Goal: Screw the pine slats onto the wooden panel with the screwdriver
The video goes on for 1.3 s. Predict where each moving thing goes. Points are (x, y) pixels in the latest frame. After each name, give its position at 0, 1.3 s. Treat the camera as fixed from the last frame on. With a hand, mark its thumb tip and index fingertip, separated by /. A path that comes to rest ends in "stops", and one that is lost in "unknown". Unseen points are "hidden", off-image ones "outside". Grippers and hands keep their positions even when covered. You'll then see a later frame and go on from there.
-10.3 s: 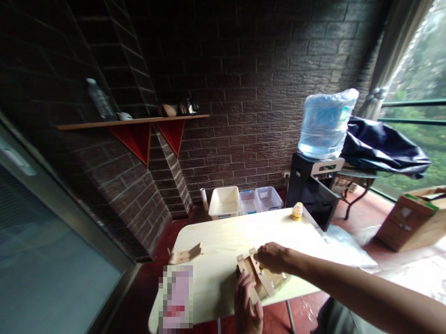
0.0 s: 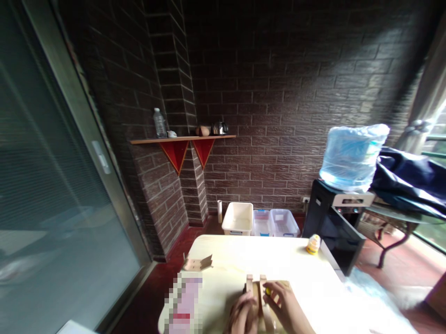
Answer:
right hand: (265, 294)/(260, 287) (281, 286)/(280, 282)

